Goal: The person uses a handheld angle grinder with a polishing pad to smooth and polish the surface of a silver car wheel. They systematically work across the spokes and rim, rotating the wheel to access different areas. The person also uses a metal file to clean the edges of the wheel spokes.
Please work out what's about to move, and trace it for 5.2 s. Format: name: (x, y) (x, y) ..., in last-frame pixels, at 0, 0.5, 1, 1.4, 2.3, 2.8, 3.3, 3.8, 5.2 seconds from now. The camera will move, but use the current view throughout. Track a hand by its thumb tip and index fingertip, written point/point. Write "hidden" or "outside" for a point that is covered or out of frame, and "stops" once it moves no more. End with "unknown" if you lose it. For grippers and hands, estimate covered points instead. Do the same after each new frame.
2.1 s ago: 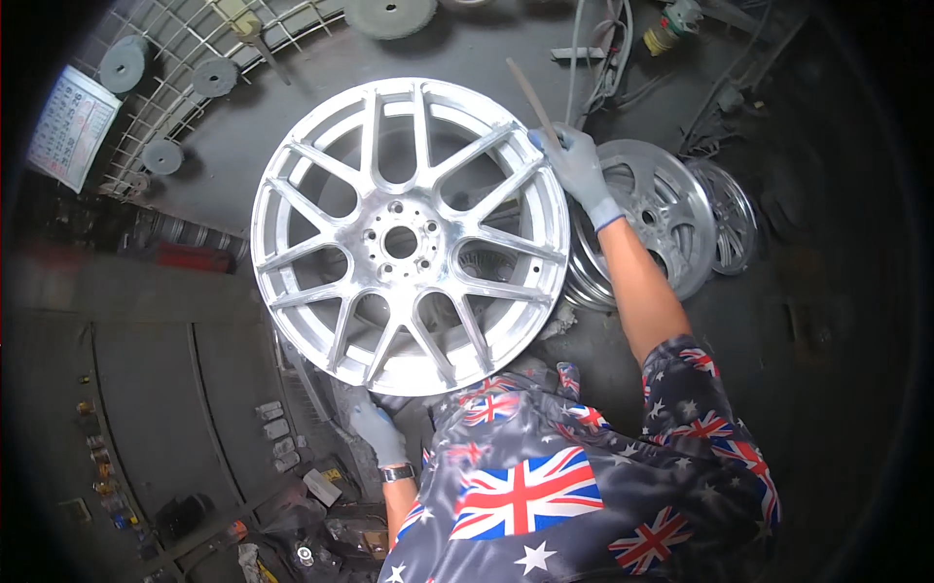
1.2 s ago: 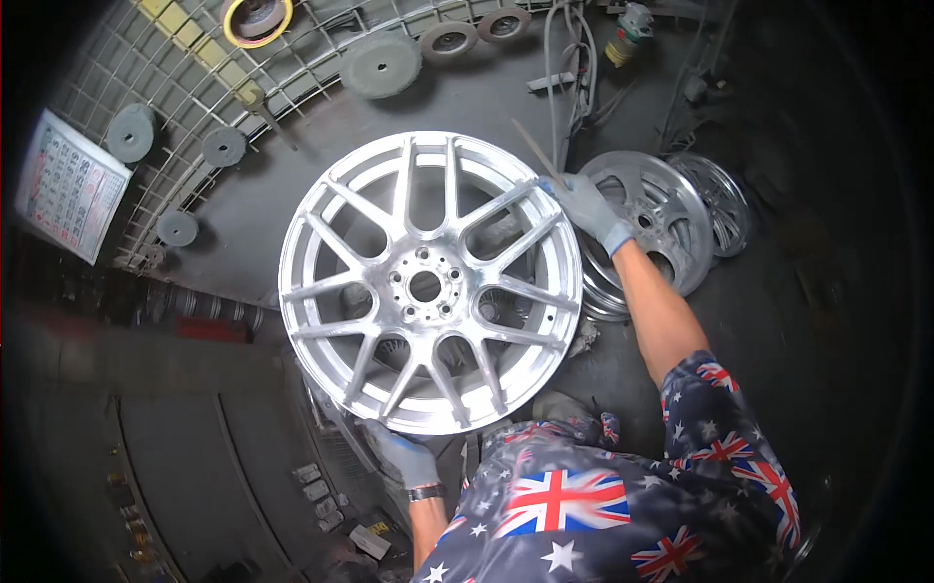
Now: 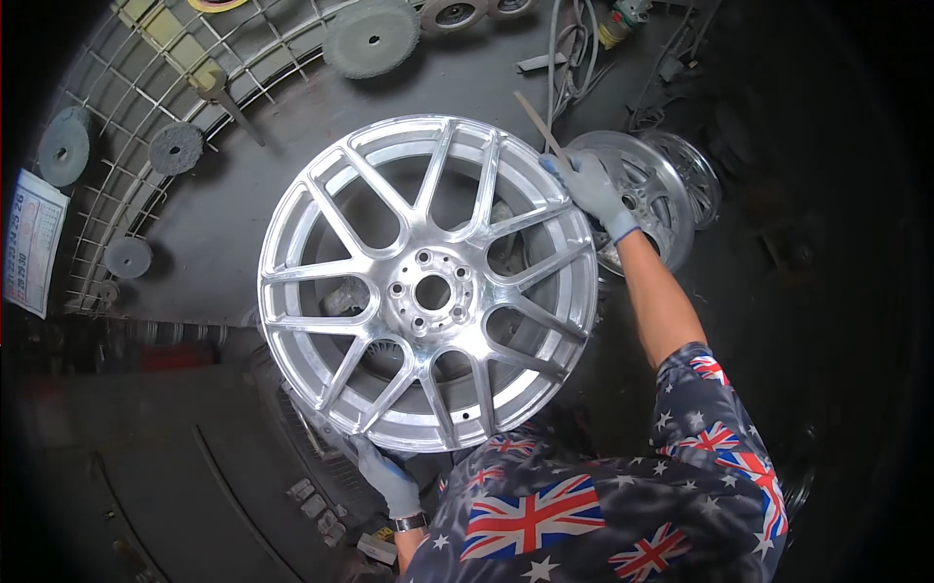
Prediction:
silver multi-spoke car wheel: (430, 287) (429, 282) (424, 286) (426, 290) (431, 284) (438, 281) (455, 378) stops
metal file with black and yellow handle: (553, 144) (609, 265) (608, 291) (558, 160) (604, 294) (604, 309) (609, 385) (609, 429) (512, 437)
left hand: (355, 440)/(368, 423) (265, 334)/(283, 337) (262, 342)/(270, 349) (381, 451)/(385, 437) (270, 342)/(294, 370) (421, 387)/(390, 366) (490, 429)/(486, 401) (485, 442)/(479, 411) (461, 444)/(455, 434)
right hand: (545, 161)/(547, 163) (595, 264)/(591, 283) (592, 293)/(582, 308) (553, 176)/(554, 185) (593, 300)/(588, 314) (595, 312)/(584, 318) (602, 395)/(599, 388) (607, 441)/(609, 426) (536, 453)/(522, 438)

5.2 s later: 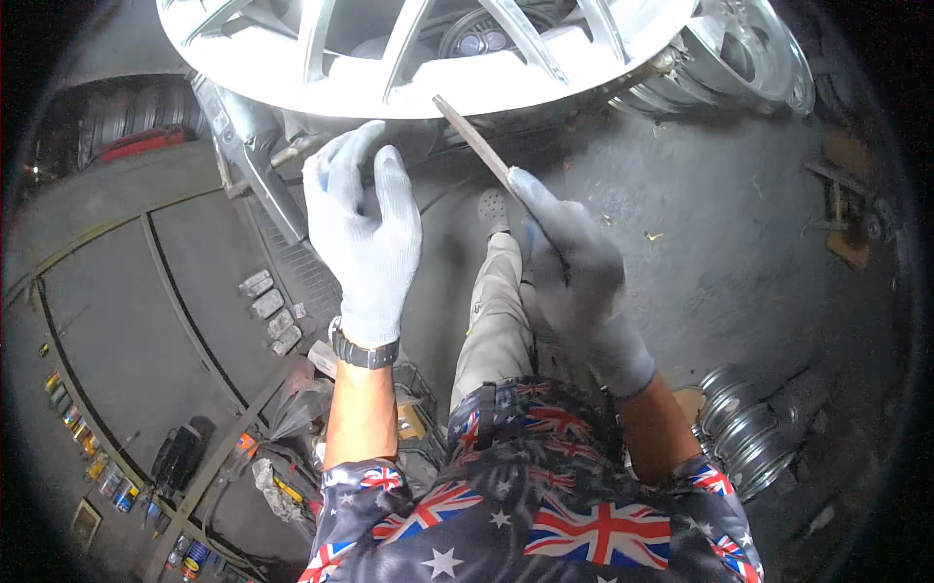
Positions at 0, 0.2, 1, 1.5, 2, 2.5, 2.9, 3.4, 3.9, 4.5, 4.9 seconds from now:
silver multi-spoke car wheel: (416, 44) (416, 44) (416, 44) (416, 44) (402, 36) (407, 37) (435, 42) (439, 47) (406, 41) (381, 33) (377, 27)
metal file with black and yellow handle: (504, 175) (498, 169) (495, 117) (505, 144) (499, 99) (501, 131) (496, 149) (490, 109) (466, 124) (500, 96) (507, 96)
left hand: (389, 158)/(379, 126) (425, 157)/(424, 100) (449, 130)/(439, 59) (330, 95)/(297, 59) (213, 27)/(208, 30) (216, 21)/(208, 35) (201, 13)/(214, 29) (206, 18)/(205, 27) (195, 21)/(216, 36) (190, 27)/(203, 42) (191, 26)/(205, 40)
right hand: (546, 229)/(525, 180) (541, 236)/(522, 182) (529, 189)/(512, 128) (534, 209)/(523, 145) (533, 182)/(526, 109) (528, 200)/(515, 140) (517, 200)/(508, 142) (499, 153)/(497, 101) (465, 188)/(473, 128) (500, 165)/(511, 107) (508, 168)/(521, 101)

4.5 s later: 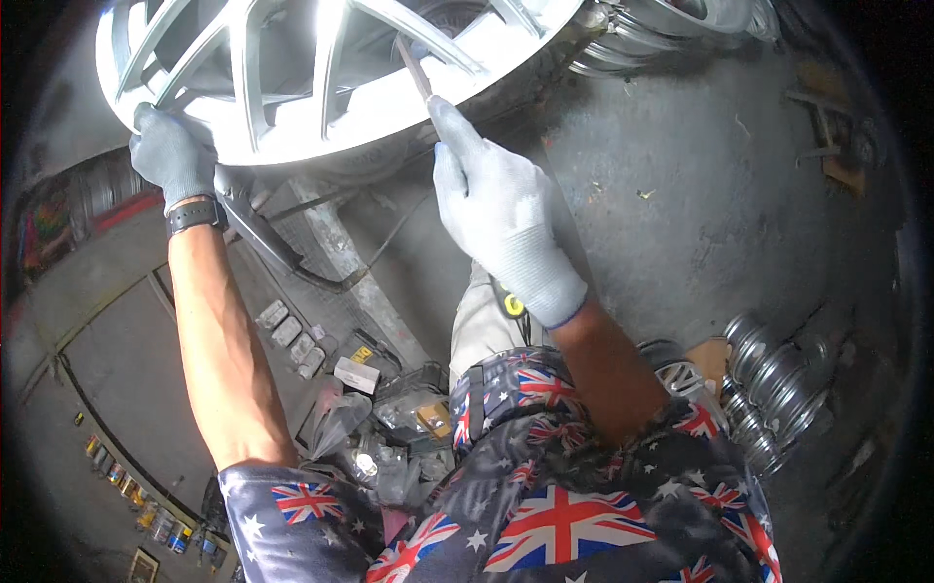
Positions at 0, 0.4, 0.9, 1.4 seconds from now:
metal file with black and yellow handle: (430, 102) (438, 99) (457, 149) (459, 89)
right hand: (446, 166)/(443, 109) (456, 166)/(452, 101) (480, 195)/(467, 141) (493, 150)/(474, 101)

